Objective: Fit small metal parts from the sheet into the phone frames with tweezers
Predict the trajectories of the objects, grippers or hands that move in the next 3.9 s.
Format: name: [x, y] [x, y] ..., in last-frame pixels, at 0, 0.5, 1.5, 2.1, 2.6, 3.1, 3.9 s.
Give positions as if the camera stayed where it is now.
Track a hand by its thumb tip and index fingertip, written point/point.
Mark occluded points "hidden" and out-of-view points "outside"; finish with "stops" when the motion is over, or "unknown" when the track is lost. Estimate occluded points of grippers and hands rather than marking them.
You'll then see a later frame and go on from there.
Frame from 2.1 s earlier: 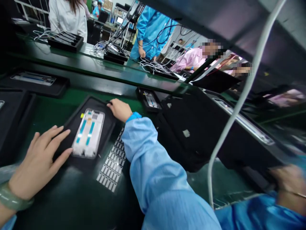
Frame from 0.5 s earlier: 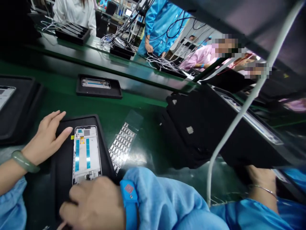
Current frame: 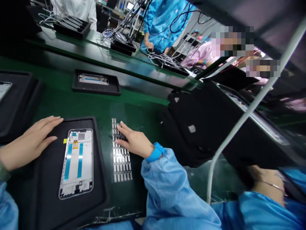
black tweezers: [120, 136] [124, 119] [125, 119] [106, 116] [85, 123] stops
clear sheet of small metal parts: [121, 151] [118, 156] [119, 157] [112, 165] stops
small metal part: hidden [105, 129] [105, 125] [83, 132] [70, 133] [68, 137] [71, 135]
left hand: [57, 134]/[62, 120] [103, 152]/[107, 136] [105, 140]/[105, 132] [85, 142]/[87, 137] [74, 163]/[71, 142] [74, 164]/[71, 143] [73, 159]/[76, 139]
right hand: [117, 142]/[116, 128] [117, 116]/[118, 119] [116, 114]/[118, 119] [90, 118]/[94, 116] [73, 122]/[80, 118] [70, 126]/[78, 122] [71, 130]/[75, 126]

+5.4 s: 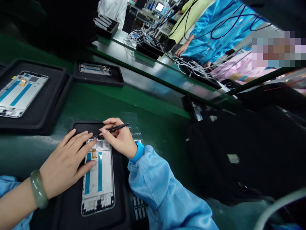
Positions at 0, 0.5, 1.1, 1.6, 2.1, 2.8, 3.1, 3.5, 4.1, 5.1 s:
black tweezers: [114, 129] [111, 131] [112, 130] [112, 129] [111, 130] [110, 129] [111, 129] [110, 130] [118, 122] [156, 76]
left hand: [94, 161]/[97, 142] [94, 161]/[97, 141] [94, 161]/[94, 144] [94, 161]/[97, 142] [94, 161]/[97, 142] [94, 161]/[97, 142] [94, 161]/[97, 142] [94, 160]/[97, 142] [89, 147]/[94, 127] unknown
right hand: [101, 129]/[103, 122] [99, 132]/[99, 124] [91, 140]/[85, 134] [100, 131]/[102, 124] [98, 131]/[100, 126] [99, 130]/[100, 126] [98, 130]/[100, 126] [97, 132]/[98, 127] [112, 120]/[110, 121] [147, 73]/[146, 64]

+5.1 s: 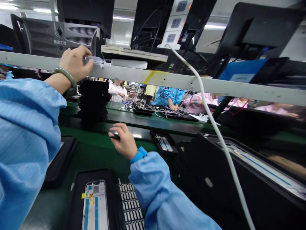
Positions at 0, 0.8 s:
black tweezers: [115, 135] [85, 62]
small clear plastic bag: [95, 61] [82, 55]
left hand: [93, 61]/[91, 54] [76, 55]/[77, 57]
right hand: [111, 135]/[110, 132] [86, 60]/[81, 56]

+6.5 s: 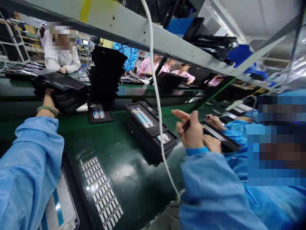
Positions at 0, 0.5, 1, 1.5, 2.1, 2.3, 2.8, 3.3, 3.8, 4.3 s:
black tweezers: [186, 125] [164, 134] [140, 144] [117, 153] [92, 145] [86, 145] [64, 158] [63, 160] [67, 155] [62, 166]

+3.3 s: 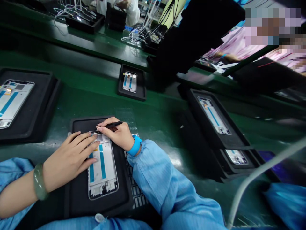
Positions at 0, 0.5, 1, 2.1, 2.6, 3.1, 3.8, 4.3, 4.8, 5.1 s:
black tray with phone frame: [101, 165] [101, 165] [101, 165] [101, 165] [101, 159] [60, 66] stops
black tray with phone frame: [131, 82] [131, 82] [131, 82] [131, 82] [131, 82] [121, 93] [98, 118] [87, 179] [88, 176] [88, 176]
black tweezers: [110, 126] [115, 123] [108, 132] [98, 124] hidden hidden hidden [147, 128] [137, 128] [137, 127]
left hand: [96, 158]/[100, 144] [95, 159]/[101, 143] [95, 160]/[101, 144] [95, 158]/[100, 142] [83, 149]/[91, 133] unknown
right hand: [97, 129]/[99, 128] [101, 124]/[104, 125] [99, 131]/[98, 131] [91, 123]/[91, 122] [107, 111]/[107, 108] unknown

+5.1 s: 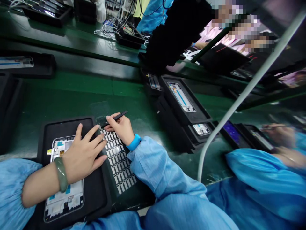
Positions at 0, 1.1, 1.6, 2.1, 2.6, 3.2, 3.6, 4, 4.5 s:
black tweezers: [115, 118] [112, 118] [111, 113] [83, 121] [79, 131] [66, 108] [62, 111] [64, 116] [69, 114]
small metal part: [101, 128] [99, 128] [86, 124] [60, 132] [61, 137] [42, 134] [25, 131] [32, 132] [29, 134]
right hand: [106, 116]/[109, 119] [104, 116]/[106, 116] [101, 109]/[102, 109] [70, 126]/[72, 129] [62, 136]/[65, 137] [52, 108]/[59, 116] [37, 115]/[51, 110] [38, 123]/[45, 118] [44, 114]/[53, 112]

